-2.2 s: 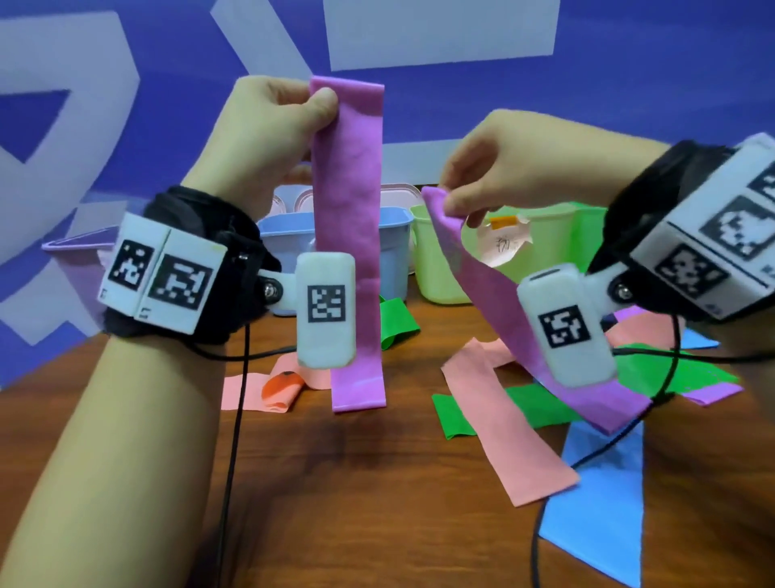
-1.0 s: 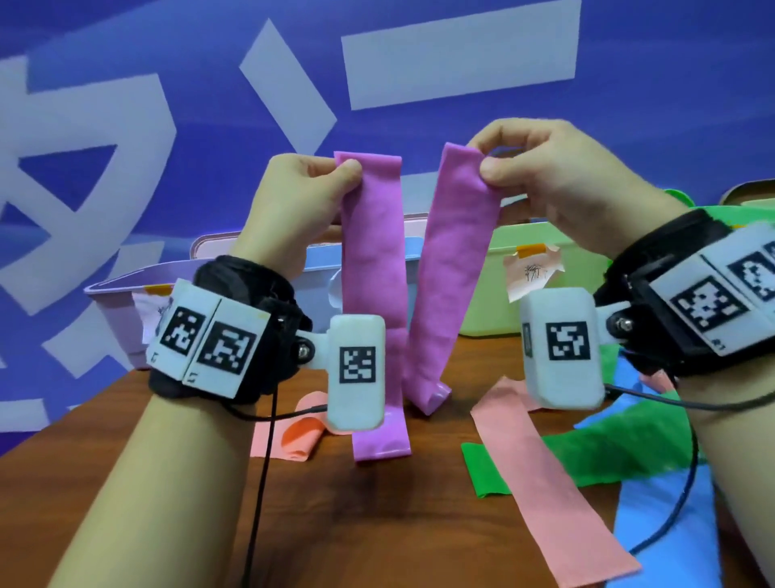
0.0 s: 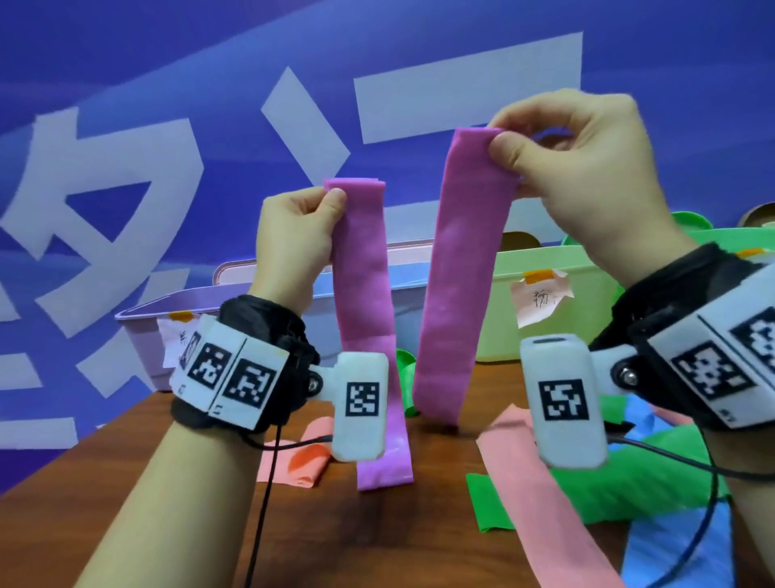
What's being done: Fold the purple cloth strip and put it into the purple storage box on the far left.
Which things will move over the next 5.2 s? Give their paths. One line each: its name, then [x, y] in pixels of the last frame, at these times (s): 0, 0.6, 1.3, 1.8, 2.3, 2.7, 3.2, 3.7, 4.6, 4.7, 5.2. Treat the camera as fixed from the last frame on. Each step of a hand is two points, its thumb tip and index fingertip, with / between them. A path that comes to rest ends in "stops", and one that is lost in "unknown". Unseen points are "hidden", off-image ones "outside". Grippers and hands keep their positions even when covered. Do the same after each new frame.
purple cloth strip: [364, 321] [413, 328] [416, 336] [396, 340] [377, 318] [396, 309] [403, 320] [345, 295] [377, 304] [377, 306] [369, 303]
purple cloth strip: [463, 273] [459, 347] [457, 362] [432, 353] [413, 325] [434, 325] [440, 332] [380, 305] [388, 304] [388, 306] [382, 308]
purple cloth strip: outside outside outside outside outside [683, 359] [631, 315] [522, 257] [485, 453] [482, 448] [427, 395]
left hand: [341, 191]/[355, 215] [416, 190]/[448, 196] [432, 209]/[459, 224] [414, 202]/[442, 214] [374, 187]/[380, 196] [396, 167]/[406, 184] [418, 179]/[430, 200] [336, 163]/[355, 173] [359, 164]/[381, 179] [362, 165]/[382, 178] [352, 181]/[377, 185]
right hand: [486, 134]/[483, 122] [440, 187]/[435, 188] [444, 189]/[451, 191] [440, 217]/[466, 208] [545, 287]/[552, 301] [666, 348]/[676, 331] [643, 274]/[631, 279] [501, 216]/[488, 215] [440, 435]/[419, 419] [435, 418]/[428, 406] [412, 213]/[406, 214]

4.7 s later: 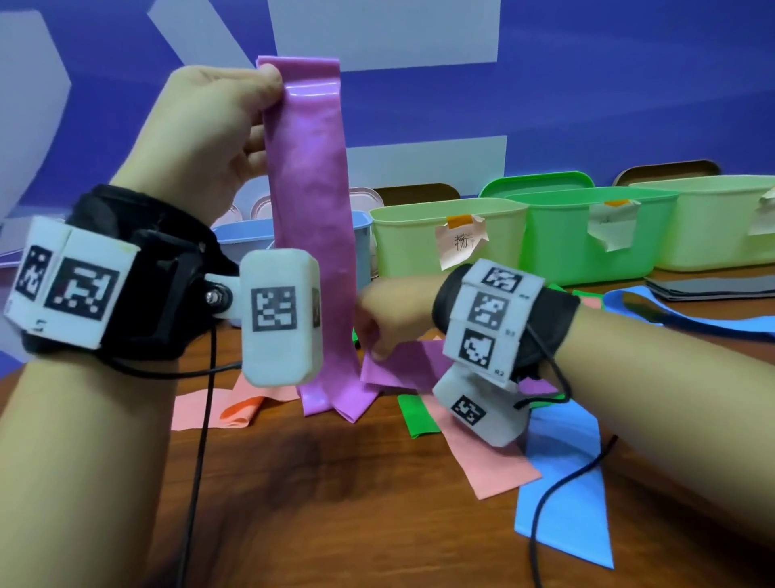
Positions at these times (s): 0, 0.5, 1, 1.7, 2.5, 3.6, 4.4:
purple cloth strip: [308, 236] [304, 227] [413, 235] [412, 233] [437, 96] [575, 21] outside
purple cloth strip: [412, 367] [373, 275] [404, 272] [401, 284] [427, 196] hidden hidden
left hand: [286, 75]/[310, 91] [274, 97]/[302, 105] [364, 144]/[390, 140] [370, 155]/[389, 151] [385, 60]/[349, 59] [501, 150]/[468, 119] [363, 295]/[344, 292]
right hand: [368, 350]/[360, 342] [343, 132]/[337, 130] [372, 141]/[370, 132] [375, 146]/[384, 139] [397, 58]/[398, 61] outside [514, 17]/[535, 2]

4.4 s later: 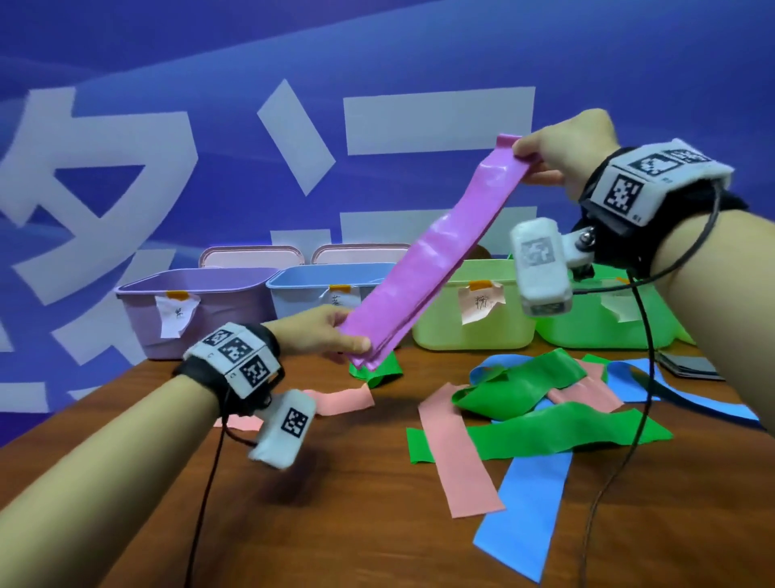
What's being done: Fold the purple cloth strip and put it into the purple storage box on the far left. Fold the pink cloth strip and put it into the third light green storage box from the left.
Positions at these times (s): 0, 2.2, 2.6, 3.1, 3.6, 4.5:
purple cloth strip: [436, 257] [189, 388] [169, 389] stops
pink cloth strip: hidden [287, 410] [287, 410] [352, 400] [332, 349] [377, 371]
left hand: [382, 352]/[373, 343] [96, 364]/[87, 366] [234, 341]/[245, 338] [348, 405]/[345, 388] [363, 299]/[358, 304] [387, 310]/[371, 307]
right hand: [514, 155]/[528, 149] [289, 366]/[284, 372] [384, 385]/[381, 387] [405, 395]/[403, 391] [426, 409]/[416, 400] [444, 424]/[429, 409]

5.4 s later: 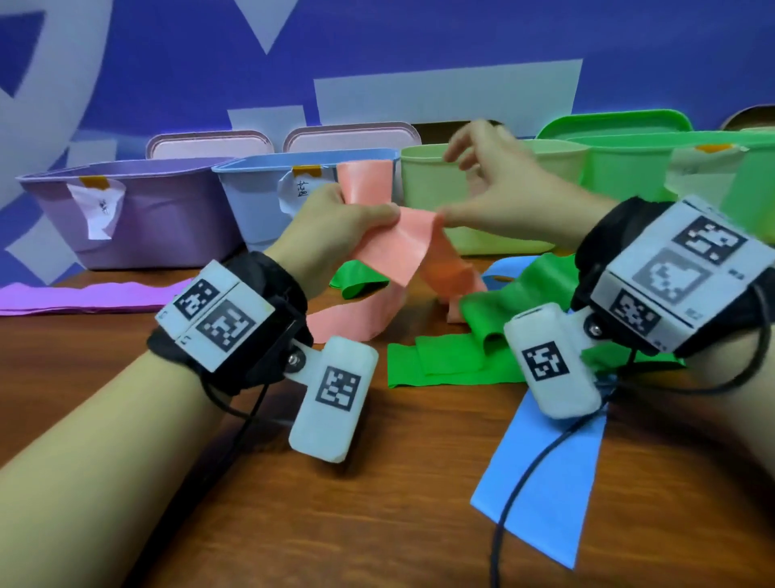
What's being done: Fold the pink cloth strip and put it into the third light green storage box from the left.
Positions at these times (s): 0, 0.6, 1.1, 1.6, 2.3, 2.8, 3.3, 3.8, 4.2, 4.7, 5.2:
pink cloth strip: [381, 301] [383, 271] [389, 265] [388, 274] [379, 273] [396, 271] [412, 285] [406, 284] [405, 277] [361, 247] [342, 240]
pink cloth strip: [430, 249] [403, 237] [438, 241] [413, 292] [403, 288] [421, 303] [435, 323] [434, 319] [439, 315] hidden hidden
pink cloth strip: hidden hidden hidden hidden hidden hidden [636, 298] [634, 284] [597, 165] [426, 233] [385, 282]
left hand: [397, 214]/[398, 211] [352, 163]/[391, 182] [386, 164]/[395, 171] [389, 172]/[399, 173] [384, 164]/[357, 161] [387, 145]/[391, 163] [419, 157]/[427, 172] [413, 158]/[422, 168] [404, 161]/[415, 171] [350, 146]/[351, 163] [364, 155]/[377, 162]
right hand: [428, 215]/[440, 165] [414, 161]/[418, 162] [473, 169]/[472, 164] [420, 171]/[423, 170] [414, 166]/[427, 169] [494, 104]/[495, 107] [628, 298]/[651, 302] [634, 269]/[656, 268] [572, 43]/[571, 38] [411, 83]/[390, 81] [366, 181]/[366, 180]

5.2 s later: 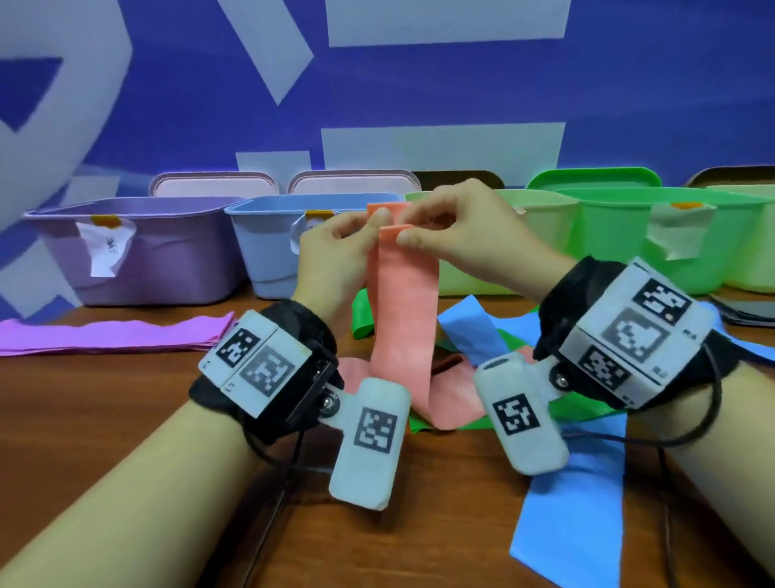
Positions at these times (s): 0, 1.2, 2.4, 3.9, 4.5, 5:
pink cloth strip: [374, 291] [374, 379] [487, 115] [519, 144] [552, 201] [513, 271]
pink cloth strip: [406, 327] [424, 340] [519, 147] hidden hidden hidden
left hand: [388, 210]/[399, 216] [402, 215]/[427, 234] outside [424, 289]/[432, 279] [418, 292]/[397, 289] [392, 279]/[387, 276]
right hand: [390, 234]/[389, 233] [417, 223]/[424, 223] outside [622, 17]/[654, 24] [674, 138]/[700, 149] [608, 262]/[633, 268]

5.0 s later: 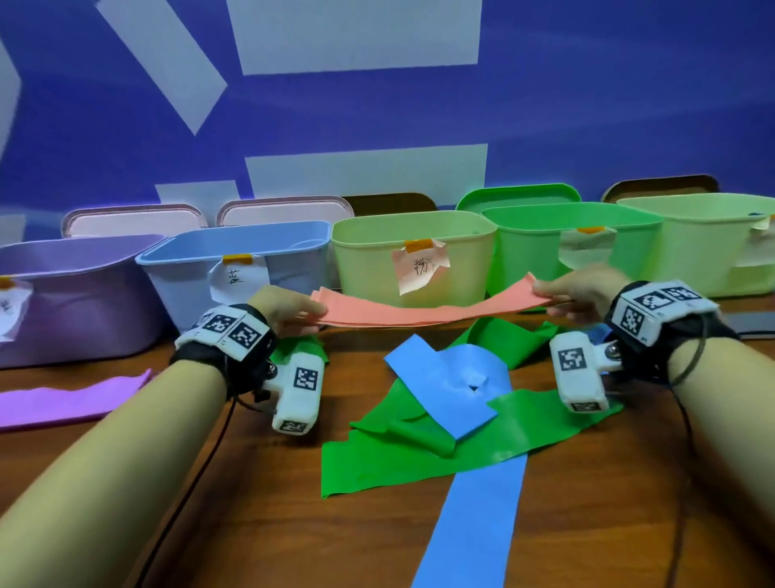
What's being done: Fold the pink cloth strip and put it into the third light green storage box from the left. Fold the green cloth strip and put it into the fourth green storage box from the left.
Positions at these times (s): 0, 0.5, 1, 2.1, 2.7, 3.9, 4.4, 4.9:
pink cloth strip: [426, 314] [402, 336] [346, 351] stops
green cloth strip: [300, 349] [300, 349] [287, 359] [308, 374] [301, 390] [306, 424] [314, 421] [311, 414]
green cloth strip: [509, 339] [509, 339] [506, 343] [407, 315] [372, 369] [404, 391] [379, 340] [360, 397]
left hand: [322, 316]/[316, 313] [309, 326]/[310, 325] [292, 355]/[286, 334] [291, 303]/[290, 307] [266, 307]/[284, 319] [297, 352]/[299, 352] [296, 354]/[305, 352] [289, 331]/[308, 324]
right hand: [525, 287]/[546, 293] [518, 319]/[537, 322] [500, 324]/[508, 331] [416, 273]/[413, 289] [348, 341]/[364, 342] [377, 373]/[390, 354] [345, 342]/[394, 339] [274, 341]/[275, 349]

